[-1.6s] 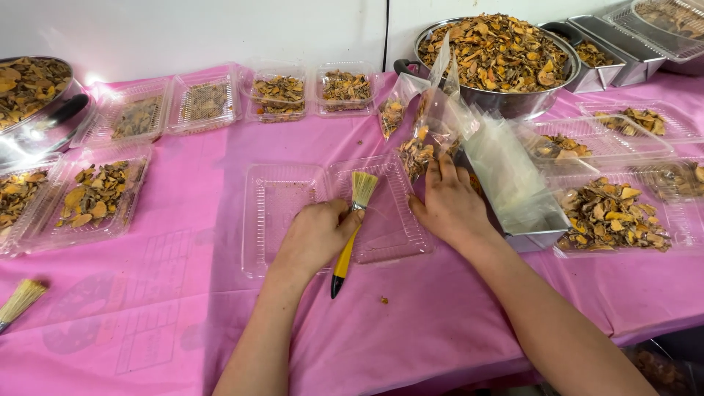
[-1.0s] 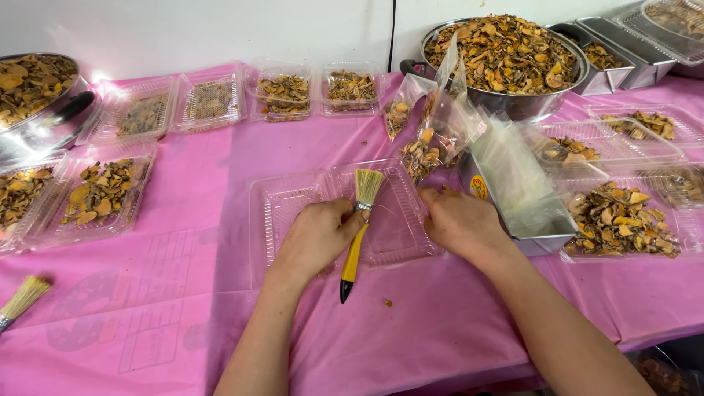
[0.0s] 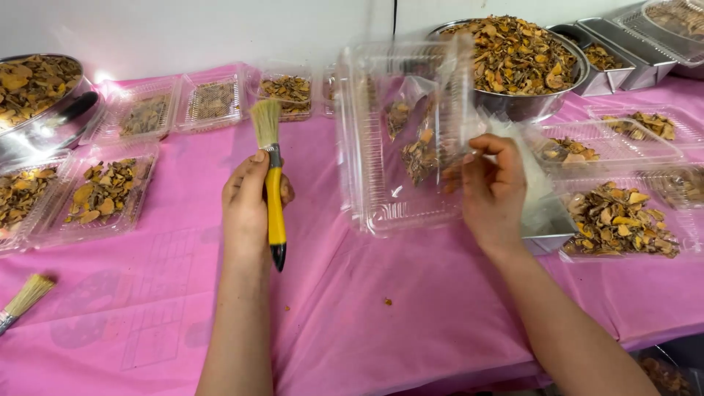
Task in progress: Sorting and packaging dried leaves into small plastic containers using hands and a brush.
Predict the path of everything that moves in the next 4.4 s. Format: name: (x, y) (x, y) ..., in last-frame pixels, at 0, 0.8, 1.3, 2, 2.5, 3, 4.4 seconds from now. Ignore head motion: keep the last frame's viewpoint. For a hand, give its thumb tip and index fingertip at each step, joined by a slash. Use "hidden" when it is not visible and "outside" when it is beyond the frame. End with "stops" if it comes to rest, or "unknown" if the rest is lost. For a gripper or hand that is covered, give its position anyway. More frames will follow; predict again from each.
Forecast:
yellow-handled brush: (273, 181) (365, 180) (561, 143) (502, 212) stops
clear rectangular ribbed clamshell container: (405, 137) (343, 235) (344, 235) (347, 232) (334, 219) (325, 219) (294, 185)
left hand: (263, 151)/(278, 167) (345, 183)/(349, 176) (272, 209)/(247, 201) (248, 218)/(252, 186) (245, 182)/(231, 170) (274, 199)/(277, 181) (275, 244)/(269, 216)
right hand: (472, 158)/(472, 147) (408, 209)/(400, 184) (619, 143)/(609, 126) (544, 138)/(547, 142) (401, 235)/(409, 199) (408, 215)/(396, 195) (410, 195)/(409, 180)

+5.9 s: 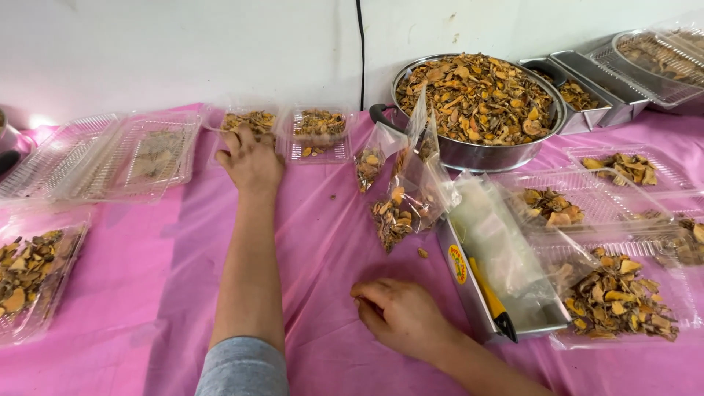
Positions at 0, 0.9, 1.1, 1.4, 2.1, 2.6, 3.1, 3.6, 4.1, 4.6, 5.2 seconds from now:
clear rectangular ribbed clamshell container: (93, 160) (93, 160) (93, 160) (93, 160) (93, 160) (93, 160) (93, 160) (93, 160) (175, 215) (220, 251) (290, 245)
rounded clear clamshell container of dried slices: (284, 124) (285, 132) (282, 128) (294, 101) (260, 277) (312, 289) (327, 286) (316, 306) (316, 309) (319, 306) (332, 387)
left hand: (271, 154)/(264, 143) (299, 144)/(290, 144) (292, 141)/(287, 137) (302, 118)/(298, 111) (266, 310)/(268, 308) (310, 295)/(300, 283) (235, 278)/(228, 271) (143, 185)/(119, 183) (244, 266)/(242, 249) (229, 314)/(224, 280) (269, 299)/(284, 276)
right hand: (360, 302)/(354, 295) (357, 303)/(350, 299) (355, 306)/(350, 303) (356, 309)/(352, 307) (379, 294)/(372, 287) (451, 249)/(441, 249) (418, 277)/(417, 270) (377, 303)/(372, 290) (375, 303)/(369, 293) (345, 351)/(344, 317) outside

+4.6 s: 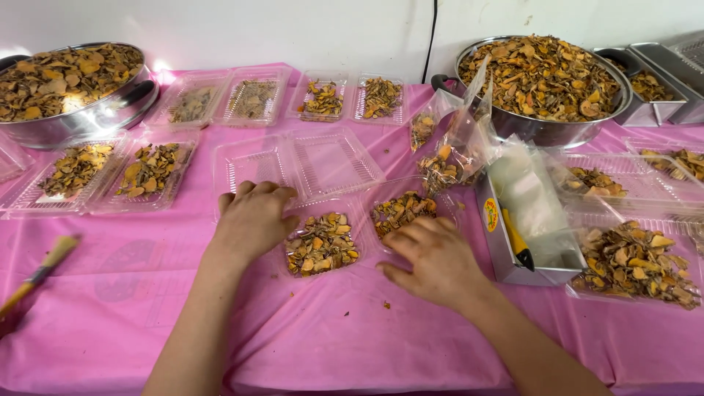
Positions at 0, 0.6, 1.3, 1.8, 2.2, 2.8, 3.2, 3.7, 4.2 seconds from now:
yellow-handled brush: (514, 235) (514, 235) (516, 236) (518, 236) (615, 218) (397, 218) (404, 223) (438, 202) (434, 194)
clear rectangular ribbed clamshell container: (297, 168) (348, 178) (334, 186) stops
rounded clear clamshell container of dried slices: (364, 230) (367, 286) (350, 276) (350, 276) (350, 276) (350, 276) (350, 276) (378, 273) (373, 271)
left hand: (295, 221)/(293, 197) (325, 220)/(338, 206) (301, 226)/(304, 204) (314, 239)/(313, 222) (298, 259)/(302, 255) (319, 248)/(323, 245) (322, 245)/(327, 242) (309, 238)/(313, 238) (337, 243)/(339, 240)
right hand: (381, 265)/(384, 241) (375, 342)/(365, 318) (427, 249)/(440, 228) (533, 264)/(552, 277) (694, 201)/(663, 178) (403, 170)/(406, 169) (407, 188)/(416, 171) (447, 167)/(459, 146) (451, 176)/(465, 156)

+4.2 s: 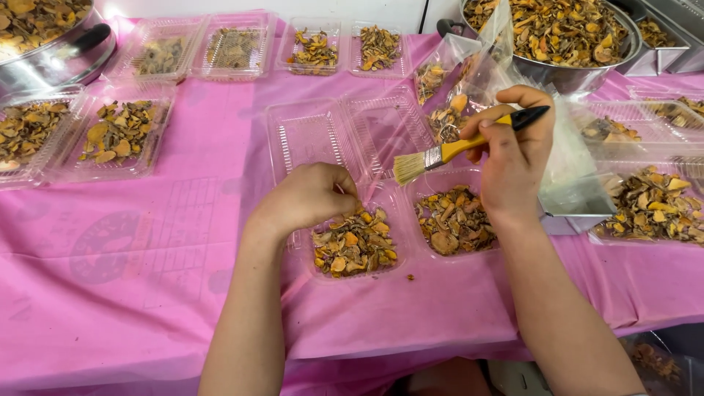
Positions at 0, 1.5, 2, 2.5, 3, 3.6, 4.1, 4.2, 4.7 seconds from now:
yellow-handled brush: (462, 145) (421, 166) (397, 204) (398, 193) (419, 181) (425, 180) (414, 188) (420, 186) (431, 182)
dried orange slice: (359, 208) (340, 163) (343, 172) (341, 158) (321, 163) (300, 168) stops
left hand: (355, 205)/(354, 202) (343, 168)/(353, 136) (341, 180)/(341, 136) (343, 170)/(348, 115) (349, 204)/(349, 187) (345, 194)/(347, 199) (333, 158)/(351, 153) (349, 169)/(369, 165) (352, 225)/(343, 217)
right hand: (484, 122)/(502, 98) (454, 159)/(462, 153) (397, 199)/(403, 196) (408, 192)/(413, 186) (439, 173)/(445, 168) (465, 178)/(470, 169) (445, 185)/(451, 180) (458, 180)/(464, 173) (462, 171)/(466, 163)

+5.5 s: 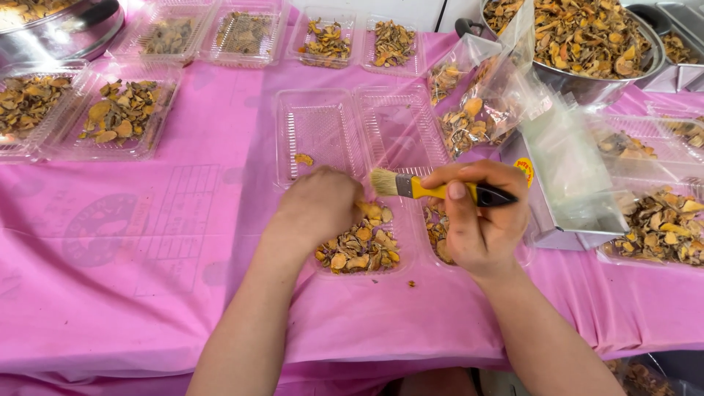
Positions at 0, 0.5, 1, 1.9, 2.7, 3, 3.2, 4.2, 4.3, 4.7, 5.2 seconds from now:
yellow-handled brush: (432, 188) (406, 209) (438, 183) (429, 180) (444, 177) (427, 185) (418, 204) (418, 189) (404, 205) (427, 199) (419, 190)
left hand: (355, 212)/(355, 207) (345, 184)/(357, 179) (336, 181)/(351, 173) (343, 184)/(347, 182) (348, 197)/(352, 186) (345, 190)/(349, 179) (335, 165)/(334, 153) (340, 189)/(347, 193) (344, 185)/(357, 184) (345, 184)/(356, 183) (316, 157)/(328, 145)
right hand: (461, 179)/(467, 172) (421, 208)/(428, 199) (499, 195)/(496, 184) (480, 184)/(478, 177) (505, 177)/(496, 166) (462, 182)/(463, 178) (438, 179)/(441, 178) (471, 186)/(458, 179) (429, 185)/(422, 189) (475, 182)/(460, 181) (456, 184)/(451, 180)

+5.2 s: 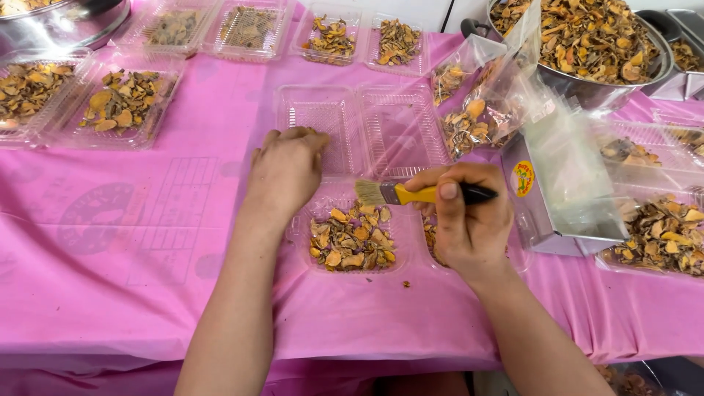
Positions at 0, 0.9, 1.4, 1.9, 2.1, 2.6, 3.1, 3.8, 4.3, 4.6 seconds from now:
yellow-handled brush: (418, 194) (420, 195) (413, 198) (430, 185) (427, 187) (411, 199) (418, 198) (427, 188) (413, 192) (448, 169)
dried orange slice: hidden (348, 181) (347, 164) hidden hidden hidden hidden hidden hidden hidden
dried orange slice: hidden hidden hidden hidden (365, 205) (350, 174) (333, 139) hidden hidden hidden
left hand: (318, 157)/(330, 146) (340, 183)/(352, 177) (342, 166)/(353, 159) (358, 216)/(356, 209) (356, 213)/(360, 202) (350, 186)/(366, 181) (330, 143)/(337, 133) (343, 202)/(347, 203) (343, 174)/(352, 175) (340, 166)/(357, 160)
right hand: (456, 188)/(450, 184) (472, 191)/(460, 183) (450, 192)/(445, 191) (479, 179)/(470, 174) (471, 183)/(465, 178) (448, 195)/(443, 188) (462, 188)/(452, 184) (474, 183)/(465, 179) (458, 200)/(448, 189) (533, 171)/(513, 164)

